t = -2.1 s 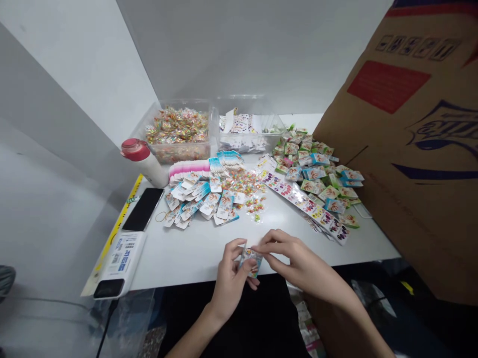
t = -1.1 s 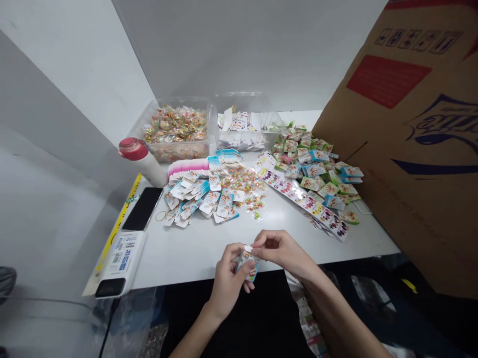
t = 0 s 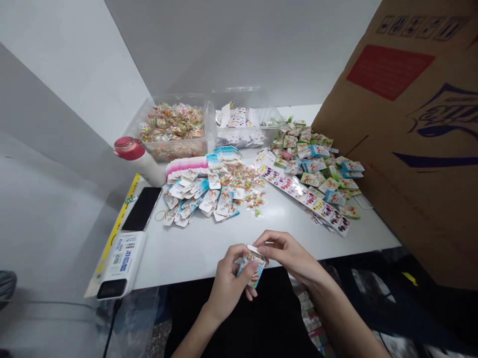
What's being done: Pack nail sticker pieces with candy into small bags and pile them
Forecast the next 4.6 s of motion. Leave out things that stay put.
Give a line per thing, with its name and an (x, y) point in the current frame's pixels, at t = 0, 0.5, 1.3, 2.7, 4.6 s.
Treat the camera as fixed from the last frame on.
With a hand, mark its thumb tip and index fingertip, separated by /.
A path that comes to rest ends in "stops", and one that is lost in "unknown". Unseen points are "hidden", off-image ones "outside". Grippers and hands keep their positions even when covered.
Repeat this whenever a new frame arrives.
small blue and white printed packet: (252, 266) (252, 269) (249, 271) (253, 262) (344, 168)
left hand: (254, 260)/(247, 256) (254, 259)/(246, 255) (250, 260)/(245, 253) (248, 257)/(248, 251) (245, 242)/(236, 222)
right hand: (258, 250)/(255, 249) (254, 255)/(258, 255) (263, 264)/(252, 254) (256, 251)/(256, 253) (355, 160)/(358, 155)

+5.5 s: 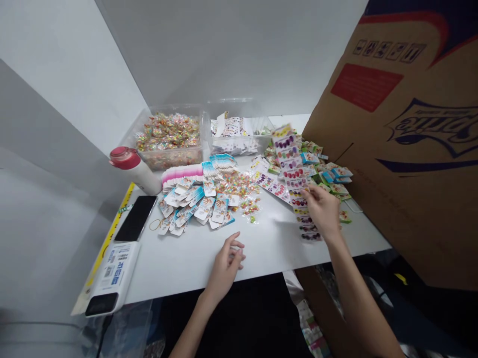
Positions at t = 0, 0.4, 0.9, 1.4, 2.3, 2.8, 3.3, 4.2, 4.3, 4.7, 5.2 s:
long nail sticker strip: (296, 183) (257, 249) (250, 266) (249, 286) (239, 247) (244, 227) (243, 227) (243, 268) (241, 267) (241, 263) (242, 242)
left hand: (241, 249)/(240, 235) (249, 241)/(234, 215) (243, 241)/(243, 256) (235, 241)/(241, 237) (238, 242)/(242, 236) (242, 245)/(244, 237) (241, 243)/(243, 238) (229, 242)/(238, 236) (233, 244)/(238, 237) (232, 239)/(234, 235) (231, 244)/(241, 237)
right hand: (301, 191)/(300, 189) (257, 241)/(255, 211) (251, 244)/(248, 238) (253, 243)/(241, 245) (247, 251)/(239, 240) (245, 241)/(245, 236) (247, 241)/(246, 244) (260, 252)/(240, 252) (261, 254)/(238, 253) (246, 261)/(234, 254) (239, 245)/(247, 239)

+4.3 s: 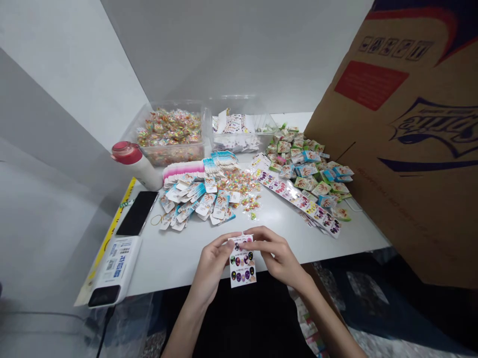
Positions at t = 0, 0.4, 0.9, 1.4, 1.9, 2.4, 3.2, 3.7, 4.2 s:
long nail sticker strip: (242, 262) (242, 258) (244, 237) (244, 233) (240, 240) (238, 241) (235, 239) (230, 234) (234, 239)
small wrapped candy: hidden hidden hidden hidden hidden hidden hidden (243, 175) (234, 234)
left hand: (234, 239)/(240, 233) (234, 235)/(235, 230) (233, 239)/(243, 232) (244, 241)/(246, 229) (237, 239)/(237, 232) (235, 238)/(229, 224) (232, 233)/(236, 239) (226, 228)/(231, 235) (231, 231)/(236, 238)
right hand: (262, 250)/(240, 247) (247, 256)/(236, 249) (241, 240)/(248, 235) (242, 236)/(249, 232) (253, 236)/(241, 240) (247, 240)/(240, 227) (248, 199)/(243, 202) (242, 175)/(242, 174) (234, 234)/(237, 231)

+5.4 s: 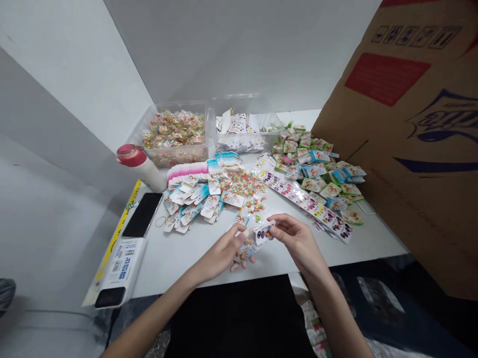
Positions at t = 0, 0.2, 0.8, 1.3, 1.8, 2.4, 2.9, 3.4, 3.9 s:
long nail sticker strip: (263, 233) (257, 238) (254, 246) hidden hidden hidden hidden hidden hidden
small blue and white printed packet: (243, 249) (243, 250) (252, 262) (247, 261) (254, 274) (250, 271) (249, 273) stops
left hand: (247, 234)/(256, 234) (257, 253)/(257, 246) (263, 252)/(262, 246) (252, 254)/(234, 233) (259, 271)/(255, 265) (255, 264)/(247, 257) (255, 264)/(250, 256) (253, 264)/(251, 258) (253, 263)/(254, 266)
right hand: (269, 228)/(268, 222) (261, 233)/(264, 223) (254, 243)/(250, 242) (261, 257)/(244, 249) (261, 260)/(253, 240) (252, 258)/(254, 257) (255, 263)/(254, 258) (259, 263)/(255, 259) (257, 264)/(257, 264)

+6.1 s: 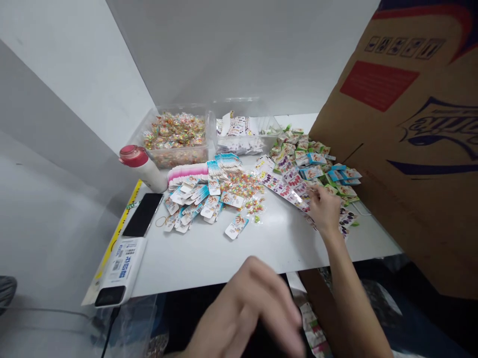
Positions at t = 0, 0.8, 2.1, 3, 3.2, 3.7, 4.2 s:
long nail sticker strip: (304, 198) (254, 240) (247, 229) (238, 224) (238, 223) (239, 254) (240, 267)
left hand: (293, 321)/(292, 296) (247, 242)/(251, 246) (237, 241)/(245, 237) (236, 241)/(239, 237) (237, 241)/(238, 235) (237, 244)/(237, 236) (230, 243)/(235, 233)
right hand: (310, 191)/(307, 189) (262, 236)/(260, 234) (248, 244)/(246, 238) (246, 236)/(242, 243) (246, 235)/(244, 248) (248, 241)/(239, 242) (251, 261)/(239, 250)

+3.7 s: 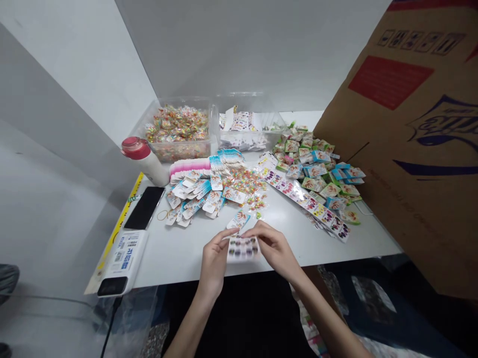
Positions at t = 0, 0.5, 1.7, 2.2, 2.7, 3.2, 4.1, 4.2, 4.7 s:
long nail sticker strip: (243, 249) (245, 262) (243, 252) (239, 226) (240, 241) (239, 234) (233, 234) (233, 233) (244, 238)
small wrapped candy: hidden hidden hidden hidden hidden hidden (254, 174) (257, 177) (245, 235)
left hand: (239, 239)/(239, 232) (233, 238)/(238, 229) (237, 236)/(236, 230) (240, 238)/(239, 229) (237, 239)/(231, 230) (238, 236)/(233, 227) (231, 233)/(231, 232) (230, 232)/(230, 231) (240, 241)/(242, 232)
right hand: (251, 236)/(242, 237) (254, 256)/(242, 245) (252, 243)/(246, 240) (246, 231)/(250, 215) (255, 238)/(241, 238) (243, 238)/(241, 230) (255, 174)/(255, 173) (258, 177)/(257, 176) (245, 237)/(244, 233)

